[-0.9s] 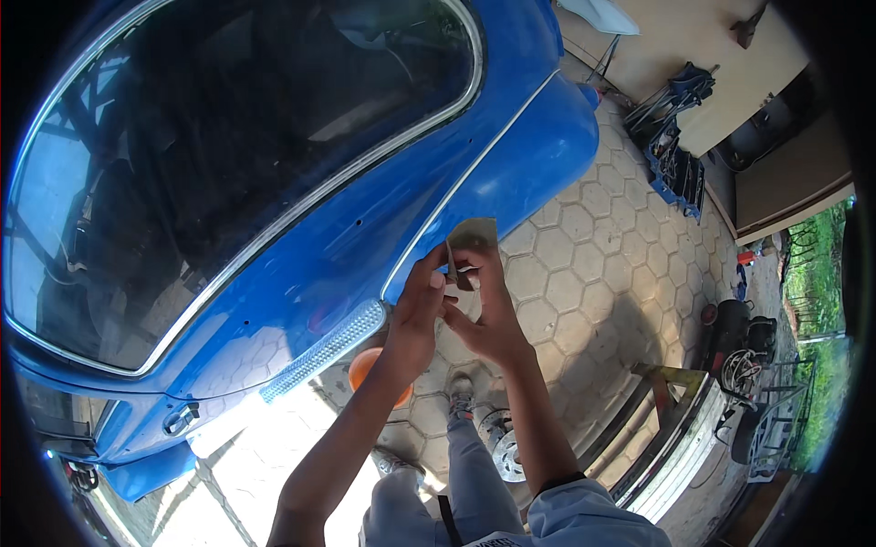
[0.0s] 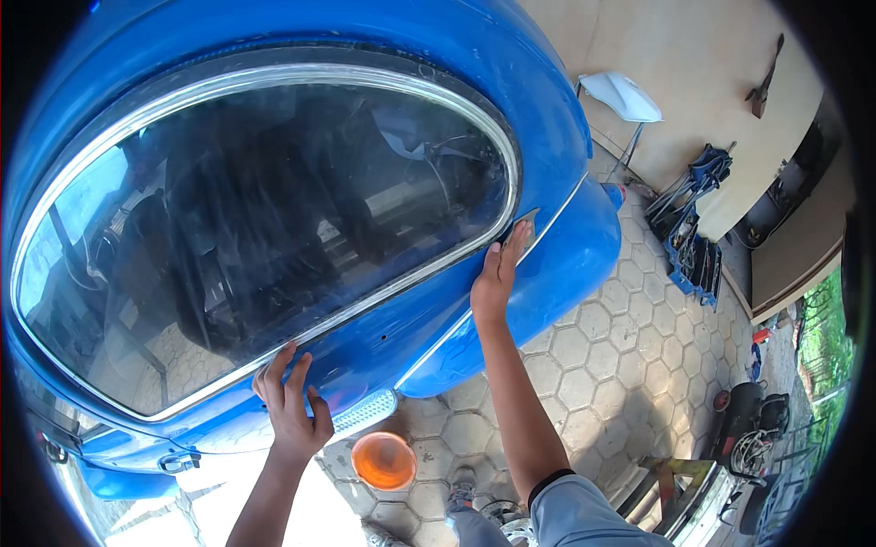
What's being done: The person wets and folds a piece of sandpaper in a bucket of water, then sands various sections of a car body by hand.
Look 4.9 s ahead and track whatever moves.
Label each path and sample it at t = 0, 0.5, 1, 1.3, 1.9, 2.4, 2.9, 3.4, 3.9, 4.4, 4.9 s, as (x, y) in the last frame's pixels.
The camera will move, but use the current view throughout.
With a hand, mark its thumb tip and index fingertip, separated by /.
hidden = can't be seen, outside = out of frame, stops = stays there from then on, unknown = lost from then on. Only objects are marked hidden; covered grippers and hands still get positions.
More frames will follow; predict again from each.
folded gray sandpaper: (520, 227) (408, 302) (373, 321) (447, 280) (492, 280) (518, 280) (483, 319) (550, 246) (484, 311) (576, 250) (588, 260)
left hand: (303, 396)/(304, 358) (238, 419)/(216, 383) (260, 424)/(239, 391) (375, 370)/(394, 329) (397, 359)/(424, 323) (413, 354)/(427, 323) (336, 409)/(355, 382) (376, 395)/(379, 363) (370, 398)/(376, 364) (511, 315)/(531, 284) (521, 314)/(527, 291)
right hand: (496, 242)/(524, 221) (373, 325)/(406, 292) (335, 338)/(377, 303) (431, 281)/(470, 250) unknown

